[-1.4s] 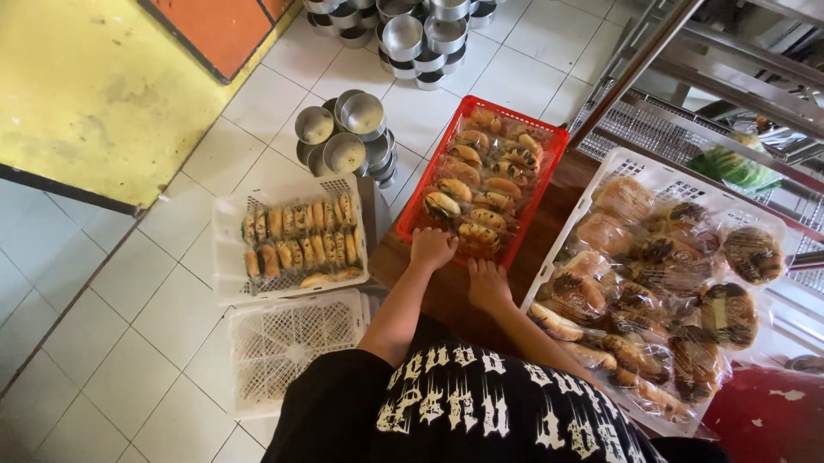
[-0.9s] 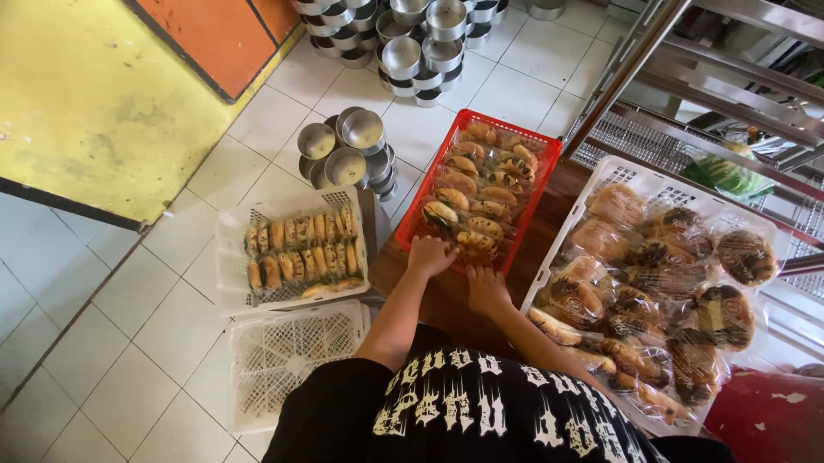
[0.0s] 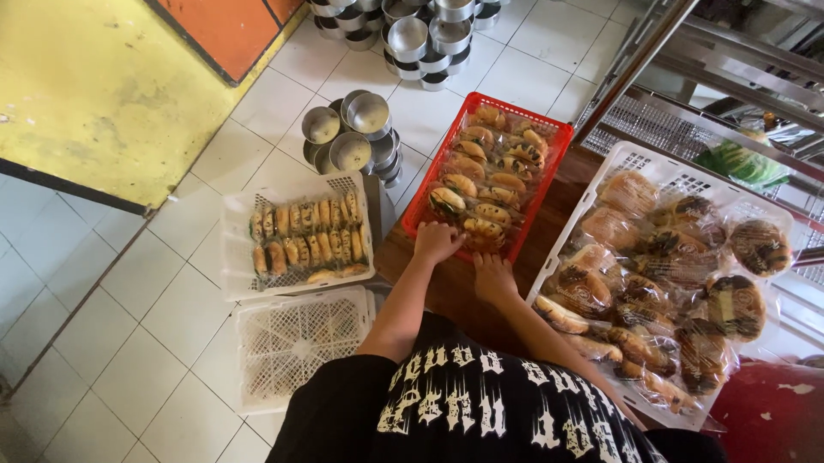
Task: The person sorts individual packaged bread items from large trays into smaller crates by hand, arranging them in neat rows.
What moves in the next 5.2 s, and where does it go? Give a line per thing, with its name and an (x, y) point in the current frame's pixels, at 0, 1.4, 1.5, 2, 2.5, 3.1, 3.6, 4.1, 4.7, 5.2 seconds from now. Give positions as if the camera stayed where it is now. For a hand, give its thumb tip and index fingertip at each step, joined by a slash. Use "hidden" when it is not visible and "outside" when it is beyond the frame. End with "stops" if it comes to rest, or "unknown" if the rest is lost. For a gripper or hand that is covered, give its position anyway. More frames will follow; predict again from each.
wrapped chocolate chip bun: (483, 230) (488, 242) (490, 243) (407, 227) (329, 233) (305, 256) (314, 274) (302, 280) (291, 278) (291, 278)
left hand: (465, 237)/(453, 240) (410, 258)/(414, 255) (411, 261)/(416, 258) (398, 250)/(408, 248) (329, 256)/(325, 246) (312, 266)/(298, 275) (315, 270)/(311, 275) (317, 273)/(302, 275) (404, 211)/(406, 203) (443, 193)/(439, 191)
right hand: (479, 274)/(477, 252) (508, 243)/(509, 238) (506, 237)/(504, 232) (438, 224)/(439, 220) (362, 245)/(362, 242) (320, 251)/(315, 245) (329, 280)/(330, 275) (353, 264)/(347, 262) (421, 268)/(416, 262) (488, 273)/(481, 269)

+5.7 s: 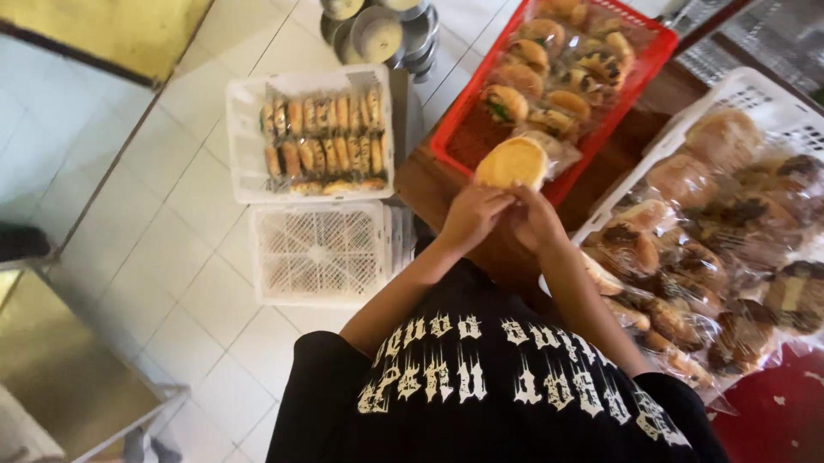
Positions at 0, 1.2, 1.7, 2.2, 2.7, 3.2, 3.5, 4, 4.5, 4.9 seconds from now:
wrapped golden bun with lettuce: (512, 165) (318, 167) (286, 152) (275, 152) (265, 154) (270, 176) stops
left hand: (504, 207)/(516, 195) (311, 168)/(306, 160) (280, 153)/(272, 155) (281, 160)/(268, 159) (278, 163)/(259, 167) (355, 191)/(338, 180) (384, 206)/(369, 188) (406, 187)/(422, 192) (426, 192)/(421, 191) (434, 189)/(423, 189)
right hand: (519, 182)/(505, 177) (351, 166)/(349, 162) (313, 156)/(312, 155) (297, 169)/(286, 161) (304, 175)/(297, 166) (402, 211)/(394, 201) (416, 230)/(409, 222) (459, 238)/(453, 229) (487, 270)/(483, 246) (501, 258)/(494, 241)

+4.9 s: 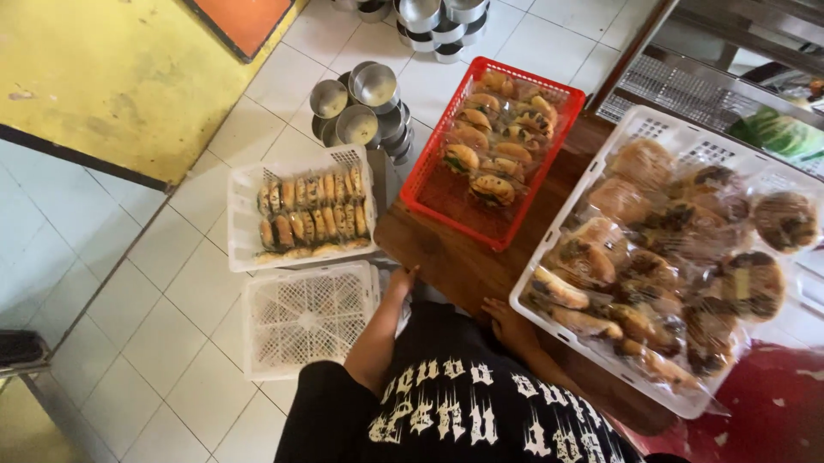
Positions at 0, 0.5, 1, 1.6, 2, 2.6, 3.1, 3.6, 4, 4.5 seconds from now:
left hand: (424, 260)/(415, 262) (402, 242)/(396, 236) (426, 254)/(419, 228) (433, 260)/(424, 241) (435, 259)/(426, 232) (418, 225)/(409, 220) (442, 204)/(438, 188) (394, 236)/(392, 219) (342, 256)/(338, 244) (338, 236)/(329, 229)
right hand: (493, 320)/(483, 304) (496, 305)/(486, 288) (495, 303)/(484, 285) (556, 360)/(541, 339) (504, 323)/(494, 308) (507, 319)/(500, 313) (485, 238)/(476, 239) (498, 159)/(502, 147) (502, 144)/(514, 147) (440, 140)/(438, 133)

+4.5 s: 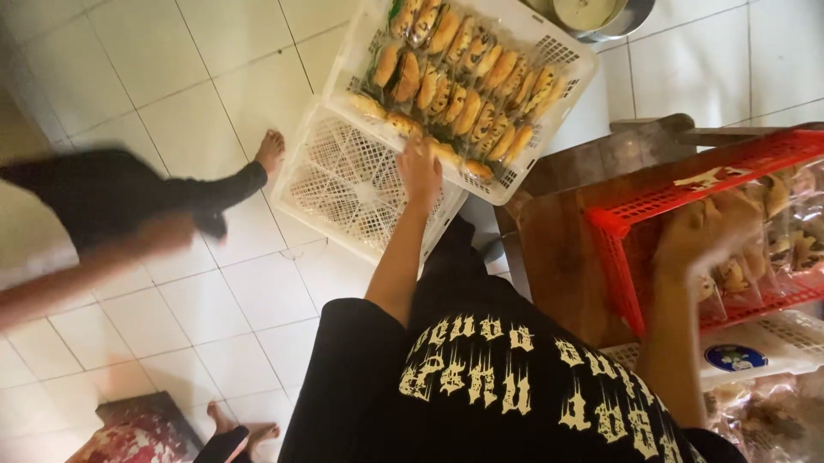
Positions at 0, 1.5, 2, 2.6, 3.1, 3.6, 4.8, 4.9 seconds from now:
left hand: (433, 157)/(429, 138) (347, 209)/(337, 204) (350, 209)/(340, 205) (358, 206)/(352, 201) (372, 79)/(361, 66) (394, 32)/(384, 39) (407, 58)/(391, 51) (413, 68)/(395, 56)
right hand: (683, 215)/(693, 206) (464, 109)/(449, 101) (446, 103)/(430, 88) (400, 69)/(402, 65) (427, 95)/(422, 69) (758, 215)/(795, 199) unknown

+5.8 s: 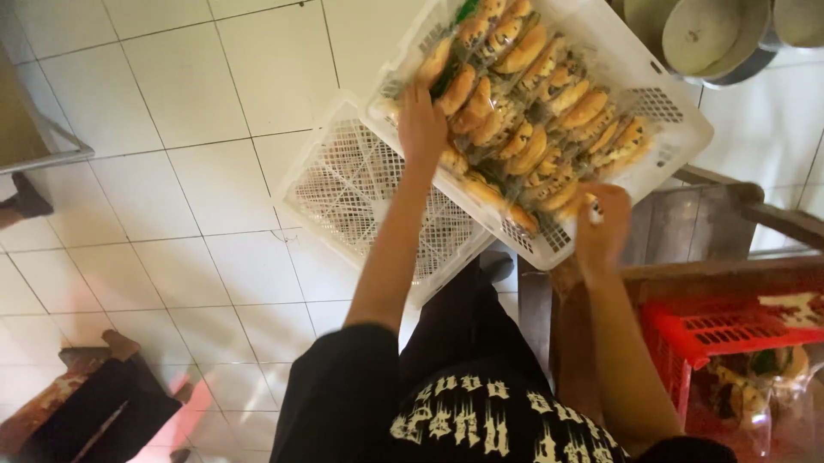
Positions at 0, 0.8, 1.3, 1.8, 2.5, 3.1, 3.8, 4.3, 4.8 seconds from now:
wrapped plain golden bun: (434, 62) (471, 56) (439, 83) (457, 63) stops
wrapped bun with green lettuce: (791, 378) (791, 378) (791, 378) (791, 378) (791, 378) (791, 378) (791, 378) (791, 378) (754, 372)
left hand: (432, 104)/(421, 86) (442, 66)/(452, 64) (443, 77)/(445, 48) (509, 37)/outside (542, 65)/(540, 44) (579, 86)/(579, 64) (625, 129)/(622, 109) (643, 138)/(657, 114) (788, 356)/(802, 358)
right hand: (578, 201)/(577, 190) (573, 271)/(577, 271) (570, 277)/(574, 279) (568, 279)/(573, 281) (560, 279)/(564, 281) (561, 275)/(565, 279) (558, 272)/(563, 277) (546, 269)/(554, 265) (533, 255)/(543, 250)

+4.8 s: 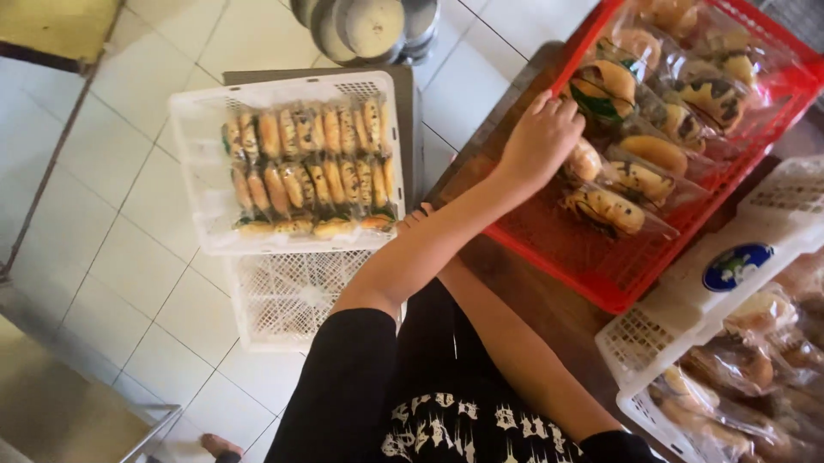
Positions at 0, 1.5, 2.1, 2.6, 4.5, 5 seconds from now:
wrapped bun with green lettuce: (581, 158) (384, 125) (377, 132) stops
wrapped bun with green lettuce: (603, 91) (603, 91) (603, 91) (603, 106) (351, 119) (361, 126)
left hand: (565, 128)/(574, 119) (374, 128)/(348, 118) (473, 109)/(434, 75) (635, 110)/(644, 85) (369, 128)/(330, 114) unknown
right hand: (397, 236)/(401, 227) (408, 244)/(414, 244) (404, 249)/(410, 243) (413, 238)/(417, 231) (411, 250)/(419, 245) (418, 237)/(423, 219)

